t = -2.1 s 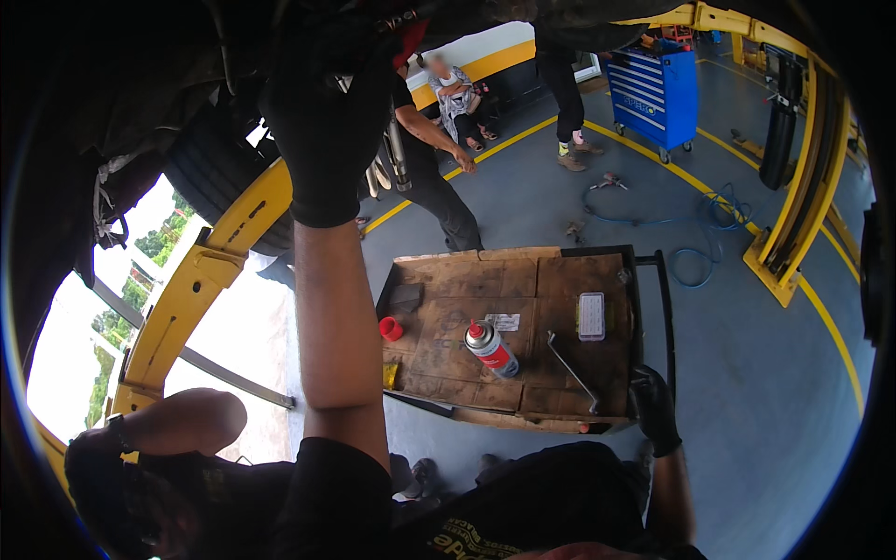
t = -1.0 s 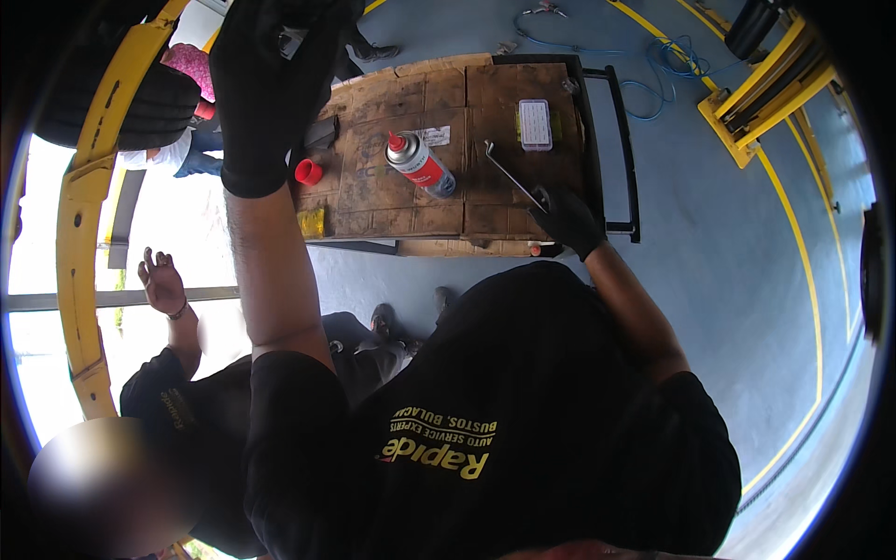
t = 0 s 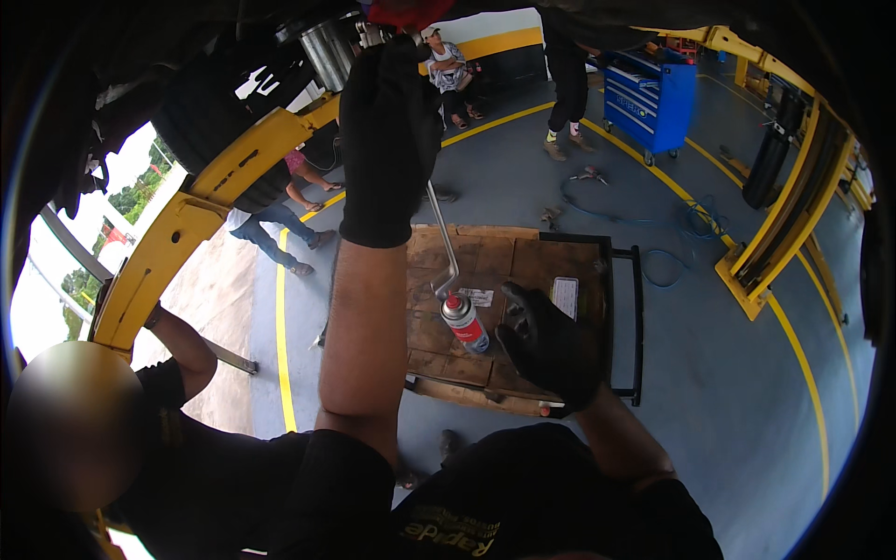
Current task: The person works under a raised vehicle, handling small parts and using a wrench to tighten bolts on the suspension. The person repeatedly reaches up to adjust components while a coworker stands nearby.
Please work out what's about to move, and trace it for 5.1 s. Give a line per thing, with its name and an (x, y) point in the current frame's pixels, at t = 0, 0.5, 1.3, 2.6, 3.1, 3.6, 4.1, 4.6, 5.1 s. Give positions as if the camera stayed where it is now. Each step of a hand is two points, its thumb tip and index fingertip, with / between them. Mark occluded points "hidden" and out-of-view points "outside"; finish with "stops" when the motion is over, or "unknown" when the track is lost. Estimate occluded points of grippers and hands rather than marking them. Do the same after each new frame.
silver offset box-end wrench: (433, 199) (447, 165) (448, 167) (416, 167) (457, 173) (433, 133) (433, 186) (416, 140) (453, 157)
left hand: (427, 82)/(420, 61) (411, 6)/(419, 1) (421, 11)/(428, 9) (383, 50)/(383, 14) (364, 34)/(367, 5) (417, 13)/outside (391, 41)/(402, 10) (384, 41)/(393, 8) (411, 19)/outside
right hand: (503, 336)/(511, 292) (550, 390)/(560, 365) stops

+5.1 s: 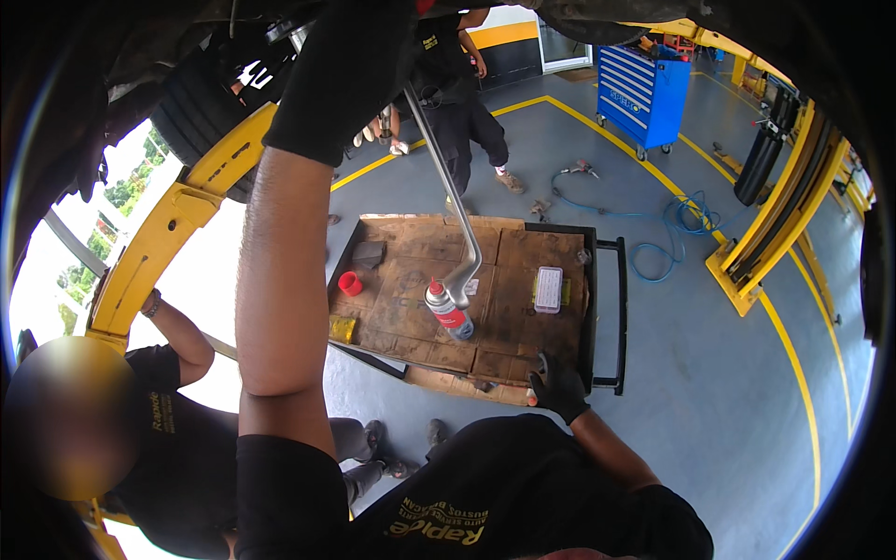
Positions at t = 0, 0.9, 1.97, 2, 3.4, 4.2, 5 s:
silver offset box-end wrench: (431, 147) (421, 156) (390, 143) (389, 147) (441, 136) (445, 147) (406, 139)
left hand: (392, 20)/outside (383, 8)/outside (365, 45)/(376, 10) (371, 49)/(384, 15) (422, 32)/outside (410, 24)/outside (379, 37)/(395, 4)
right hand: (533, 376)/(543, 352) (533, 377)/(543, 352) (517, 297)/(527, 261) (508, 269)/(517, 226) (408, 154)/(392, 122) (415, 155)/(386, 126) (391, 180)/(392, 146)

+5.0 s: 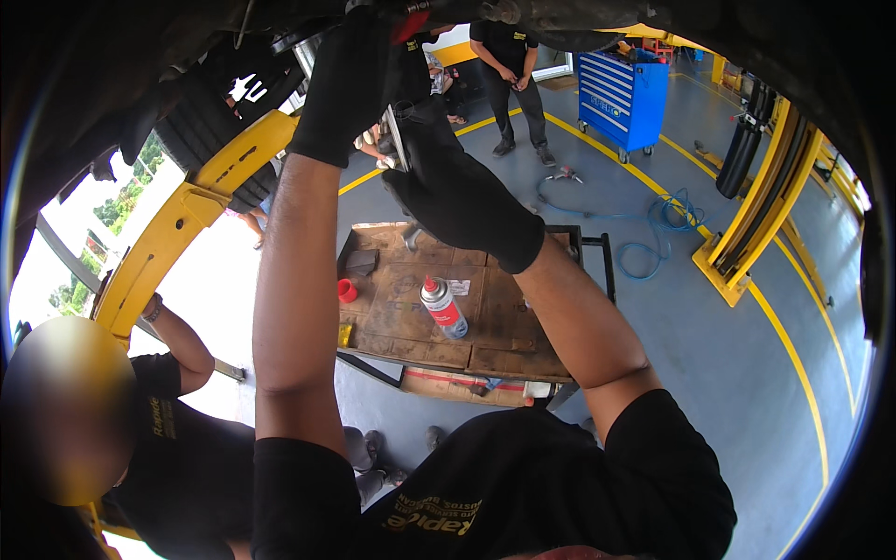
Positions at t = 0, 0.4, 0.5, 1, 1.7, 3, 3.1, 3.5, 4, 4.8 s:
silver offset box-end wrench: (398, 143) (415, 149) (416, 129) (398, 158) (393, 145) (416, 155) (403, 138) (390, 147) (394, 134) (398, 113)
left hand: (370, 52)/(385, 22) (396, 26)/outside (409, 15)/outside (389, 34)/(391, 12) (378, 50)/(387, 21) (385, 49)/(391, 16) (385, 41)/(397, 10) (360, 60)/(380, 21) (378, 47)/(399, 15) (383, 40)/(393, 12)
right hand: (385, 179)/(385, 149) (399, 166)/(387, 126) (401, 151)/(395, 118) (402, 180)/(384, 137) (388, 173)/(386, 130) (396, 140)/(381, 134) (395, 133)/(385, 124) (378, 156)/(375, 143) (389, 138)/(378, 131) (379, 130)/(377, 129)

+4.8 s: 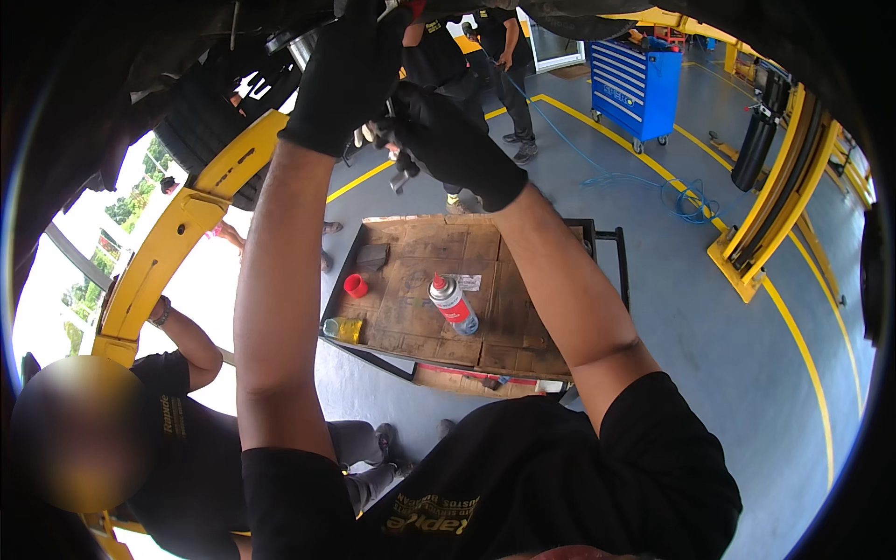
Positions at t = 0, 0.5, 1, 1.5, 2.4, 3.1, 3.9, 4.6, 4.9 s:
silver offset box-end wrench: (392, 112) (375, 113) (401, 162) (365, 143) (374, 116) (426, 154) (411, 147) (421, 166) (423, 158)
left hand: (374, 37)/(382, 7) (365, 56)/(373, 19) (378, 35)/(382, 19) (348, 54)/(368, 22) (344, 55)/(367, 23) (360, 24)/(374, 14) (351, 28)/(365, 15) (364, 20)/(377, 16) (360, 8)/(379, 10)
right hand: (373, 131)/(372, 130) (371, 136)/(370, 124) (383, 137)/(374, 129) (353, 161)/(355, 149) (372, 142)/(368, 121) (389, 143)/(369, 132) (373, 91)/(354, 109) (393, 138)/(364, 129) (390, 145)/(371, 129)

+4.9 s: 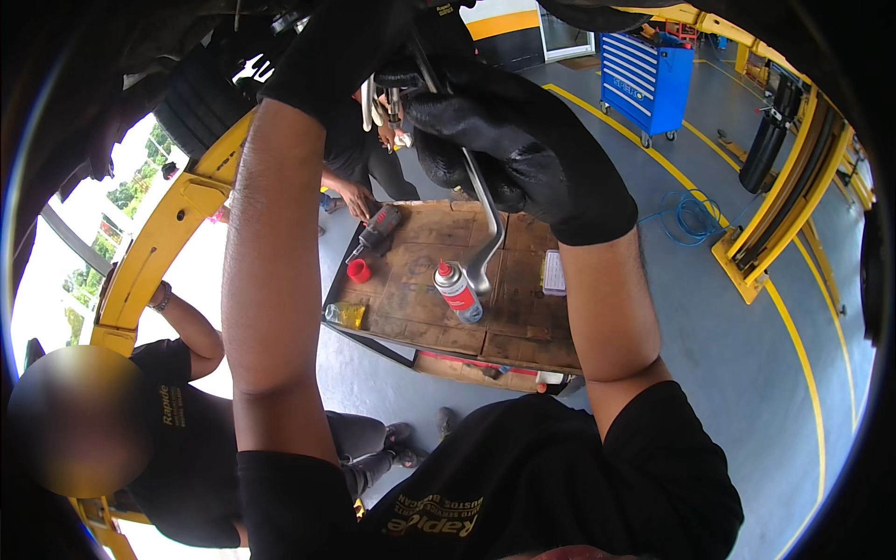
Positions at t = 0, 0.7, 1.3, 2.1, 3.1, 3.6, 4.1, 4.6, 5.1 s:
silver offset box-end wrench: (456, 137) (401, 142) (435, 135) (417, 85) (491, 109) (433, 67) (457, 53) (536, 11) outside
left hand: outside (402, 6)/outside outside (383, 21)/outside outside outside outside outside outside
right hand: (427, 121)/(405, 101) (375, 111)/(364, 119) (406, 101)/(372, 85) (403, 106)/(403, 90) (421, 115)/(406, 69) (428, 91)/(439, 46) (443, 67)/(453, 40) (498, 15)/(509, 0) outside

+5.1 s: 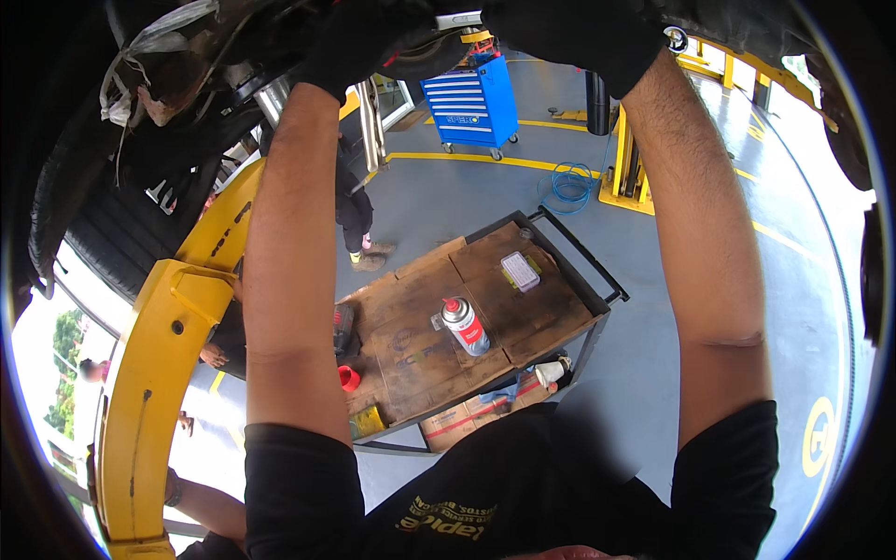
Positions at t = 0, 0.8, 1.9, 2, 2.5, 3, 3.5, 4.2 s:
silver offset box-end wrench: (525, 20) (530, 20) (531, 31) (544, 26) (479, 78) (469, 83) (514, 58) (473, 83)
left hand: (414, 20)/(421, 17) (411, 23)/(409, 29) (426, 25)/outside (427, 26)/outside (390, 27)/outside (408, 30)/(406, 17) (378, 30)/(379, 13) (400, 18)/(401, 11)
right hand: (497, 6)/outside (503, 9)/(504, 4) (514, 15)/(524, 1) (520, 5)/outside (469, 83)/(477, 79) (469, 87)/(471, 87) (492, 37)/(498, 31) (477, 86)/(482, 83)

